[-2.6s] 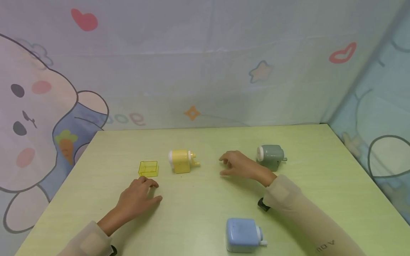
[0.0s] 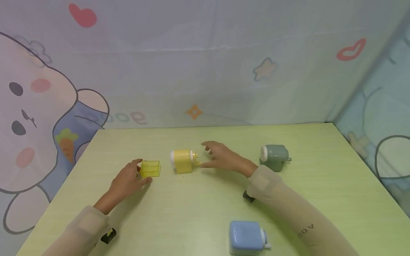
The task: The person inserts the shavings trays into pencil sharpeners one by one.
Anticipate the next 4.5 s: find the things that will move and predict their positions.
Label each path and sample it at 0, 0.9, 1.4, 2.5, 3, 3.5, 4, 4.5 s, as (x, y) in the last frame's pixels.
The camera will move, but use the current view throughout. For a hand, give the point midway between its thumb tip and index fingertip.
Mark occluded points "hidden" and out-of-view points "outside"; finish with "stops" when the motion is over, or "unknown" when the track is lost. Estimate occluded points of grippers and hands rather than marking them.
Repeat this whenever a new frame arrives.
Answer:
clear yellow shavings tray: (151, 169) (151, 169) (151, 168) (151, 168) (155, 167) (159, 167) (162, 167) (163, 167)
left hand: (156, 166) (158, 164) (158, 164) (159, 165) (163, 164) (167, 163) (170, 163) (171, 163)
right hand: (208, 152) (199, 153) (196, 155) stops

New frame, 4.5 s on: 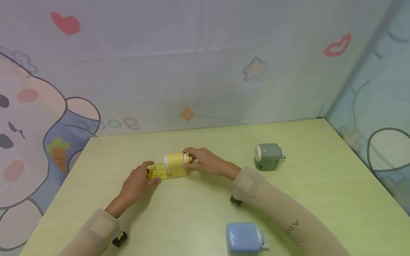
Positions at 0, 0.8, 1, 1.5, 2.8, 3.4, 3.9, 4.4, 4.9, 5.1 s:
left hand: (166, 167) (169, 167) (170, 166) (172, 166) (171, 167) (173, 167) stops

